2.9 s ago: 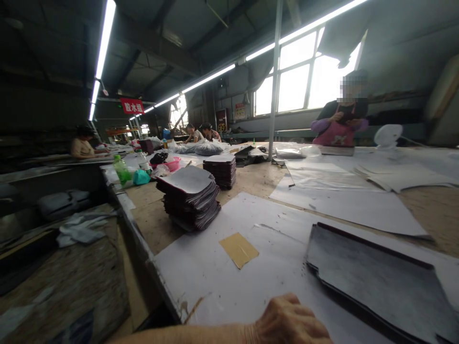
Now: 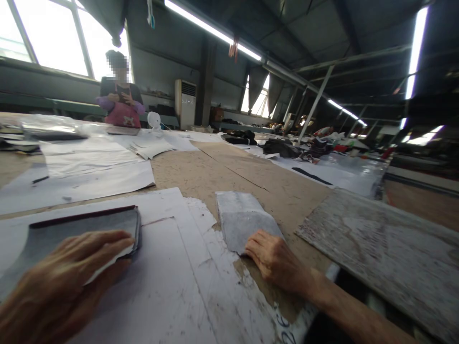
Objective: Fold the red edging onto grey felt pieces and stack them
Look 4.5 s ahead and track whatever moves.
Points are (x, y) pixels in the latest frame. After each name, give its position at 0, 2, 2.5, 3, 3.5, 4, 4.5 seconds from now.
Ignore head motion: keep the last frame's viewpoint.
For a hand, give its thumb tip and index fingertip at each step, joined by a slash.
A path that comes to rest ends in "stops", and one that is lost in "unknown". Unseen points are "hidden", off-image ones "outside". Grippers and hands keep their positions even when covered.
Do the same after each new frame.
grey felt piece with red edging: (245, 218) (299, 227) outside hidden hidden hidden outside
left hand: (120, 265)/(133, 243) (216, 220)/(222, 236) (125, 323)/(140, 290) (100, 336)/(126, 292) (101, 321)/(123, 318) outside/(117, 339) outside/(124, 330)
right hand: (247, 250)/(250, 259) (286, 246)/(285, 258) unknown

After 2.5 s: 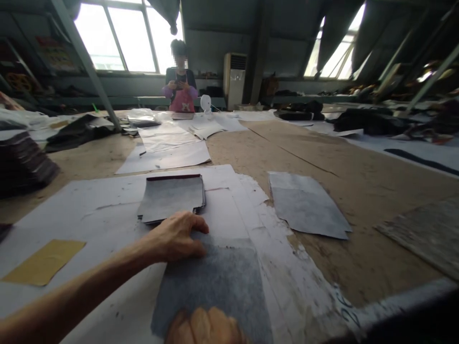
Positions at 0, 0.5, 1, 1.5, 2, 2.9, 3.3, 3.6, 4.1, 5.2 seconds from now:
grey felt piece with red edging: (214, 287) (193, 283) (196, 289) (194, 287) (197, 276) (208, 261) (211, 259) (209, 261) (200, 278) (186, 300)
left hand: (205, 249)/(210, 233) (190, 251)/(201, 232) (190, 242)/(202, 245) (186, 251)/(200, 256) (182, 252)/(204, 253) (184, 248)/(204, 251) (185, 249)/(203, 253) (184, 248)/(202, 252) (185, 247)/(202, 254) (180, 253)/(199, 256)

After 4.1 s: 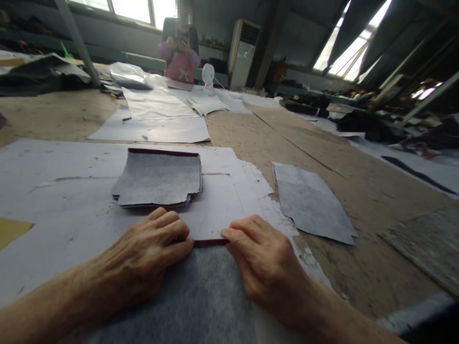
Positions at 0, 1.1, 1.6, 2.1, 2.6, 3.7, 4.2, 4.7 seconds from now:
grey felt piece with red edging: (197, 298) (180, 316) (159, 318) (141, 316) (138, 307) (148, 309) (146, 287) (143, 268)
left hand: (175, 244)/(196, 252) (168, 249)/(191, 254) (140, 246)/(164, 246) (136, 253)/(164, 251) (116, 248)/(144, 247) (111, 239)/(134, 237) (163, 252)/(159, 243) (126, 232)/(124, 241)
right hand: (237, 243)/(221, 239) (239, 240)/(220, 238) (202, 255)/(183, 243) (177, 263)/(164, 251) (174, 256)/(147, 245) (171, 240)/(166, 242) unknown

